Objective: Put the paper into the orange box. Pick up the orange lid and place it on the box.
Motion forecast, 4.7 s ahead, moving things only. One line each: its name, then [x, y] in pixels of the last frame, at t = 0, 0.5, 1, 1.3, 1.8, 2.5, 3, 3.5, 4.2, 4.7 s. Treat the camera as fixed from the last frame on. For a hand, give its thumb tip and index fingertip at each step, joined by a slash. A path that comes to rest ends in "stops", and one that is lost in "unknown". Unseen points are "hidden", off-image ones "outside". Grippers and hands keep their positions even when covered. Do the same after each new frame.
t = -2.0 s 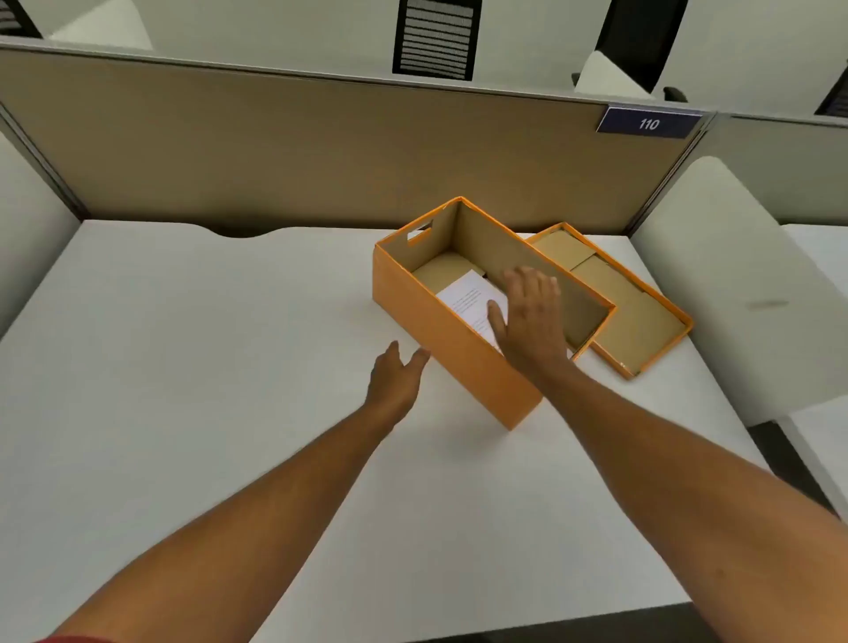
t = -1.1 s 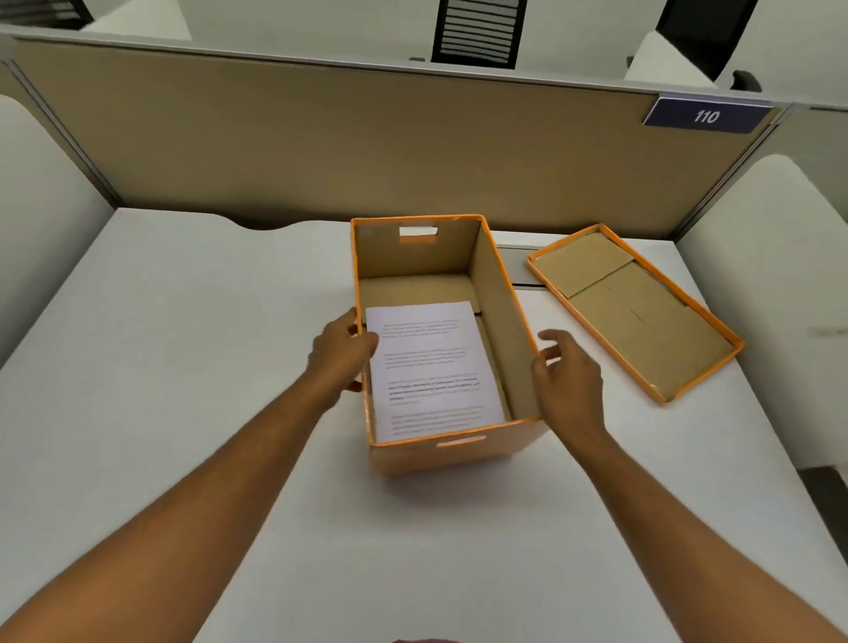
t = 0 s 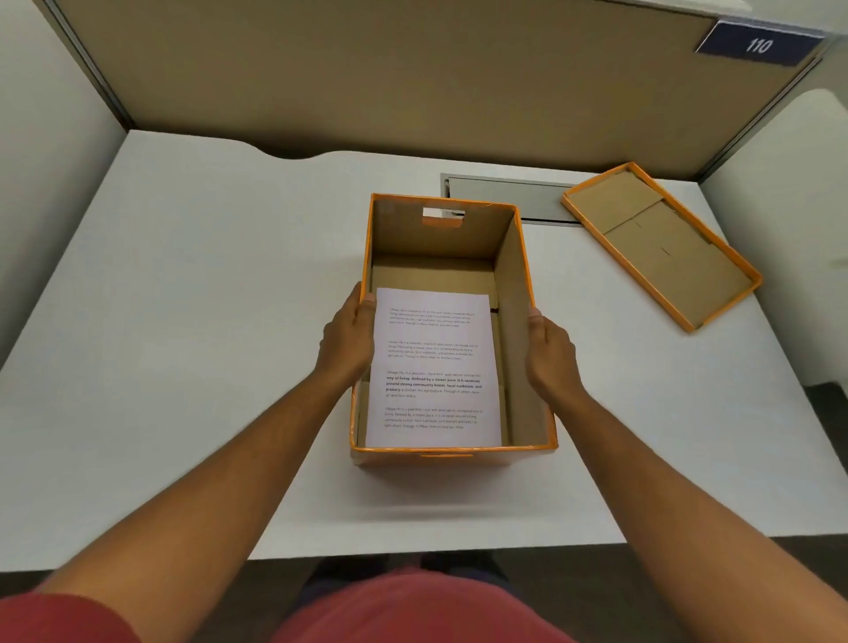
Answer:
orange cardboard box: [448, 331] [444, 351] [443, 353] [427, 353] [378, 365] stops
orange box lid: [660, 244] [660, 244] [660, 244] [660, 244] [660, 244] [622, 333] [617, 327] [610, 297] [562, 302] [492, 306]
left hand: [371, 293]/[364, 285] [358, 319]/[351, 306] [390, 329]/[362, 280] [497, 325]/[482, 285] [630, 363]/[621, 325] [600, 401]/[624, 377] [608, 407]/[618, 376] [623, 340]/[623, 329] [639, 299]/[602, 251] [489, 271]/[460, 251]
right hand: [535, 311]/[524, 344] [527, 336]/[517, 372] [529, 336]/[513, 367] [535, 329]/[522, 333] [649, 323]/[664, 306] [688, 380]/[678, 367] [750, 326]/[746, 317] [727, 302]/[730, 286] [670, 343]/[662, 338] [634, 320]/[629, 301]

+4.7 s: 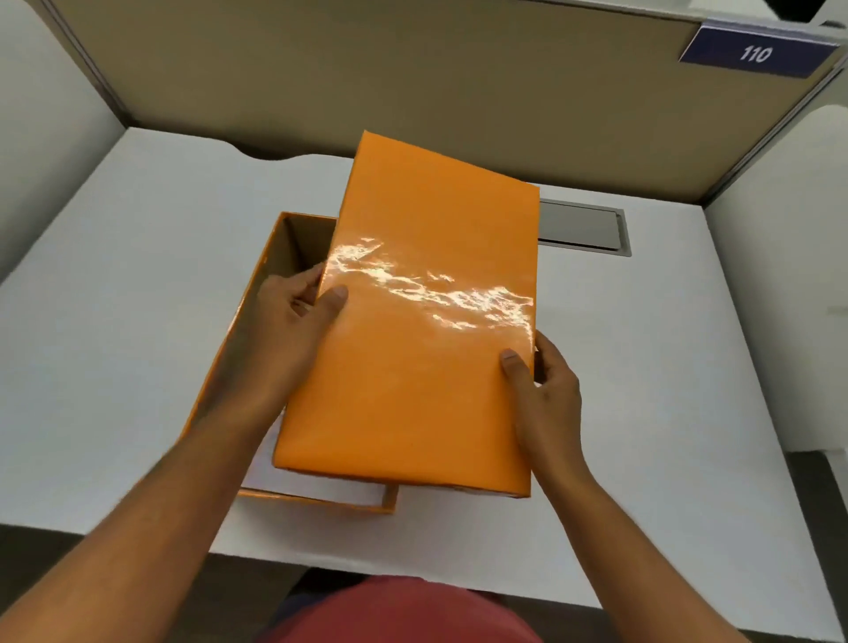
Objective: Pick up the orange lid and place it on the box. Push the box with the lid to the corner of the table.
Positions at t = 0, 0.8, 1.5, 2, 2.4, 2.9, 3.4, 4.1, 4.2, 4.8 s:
orange cardboard box: [294, 371] hidden hidden hidden hidden hidden hidden hidden [116, 420] outside
orange box lid: [424, 318] [345, 350] [348, 356] [349, 369] [347, 362] [323, 354] [320, 356] [206, 308] [148, 280] [6, 215]
left hand: [337, 278]/[326, 255] [227, 328]/[236, 310] [247, 248]/[247, 242] [281, 209]/[280, 211] [271, 228]/[257, 221] [248, 347]/[243, 321] [261, 349]/[251, 331] [132, 298]/[149, 285] [71, 271]/[94, 261] outside
right hand: [514, 346]/[526, 326] [391, 382]/[423, 354] [426, 271]/[442, 262] [431, 225]/[435, 236] [416, 254]/[444, 257] [372, 376]/[417, 359] [364, 374]/[414, 355] [227, 326]/[295, 310] [167, 300]/[240, 285] [20, 224]/[115, 224]

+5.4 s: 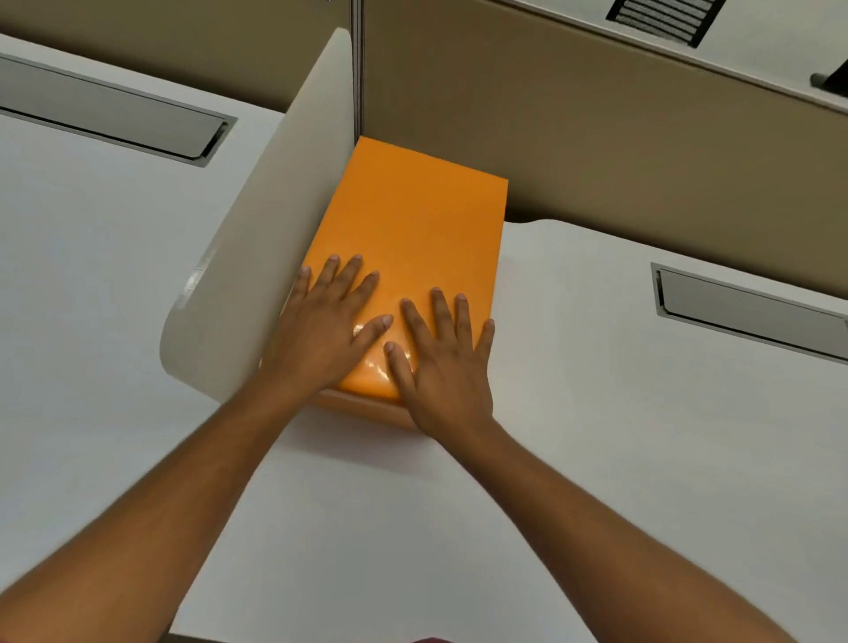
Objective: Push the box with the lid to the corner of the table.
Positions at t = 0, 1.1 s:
orange cardboard box: [371, 406] [418, 324]
orange box lid: [398, 265] [425, 204]
left hand: [386, 316]/[369, 272] [489, 214]/[468, 152]
right hand: [394, 344]/[411, 302] [507, 214]/[529, 168]

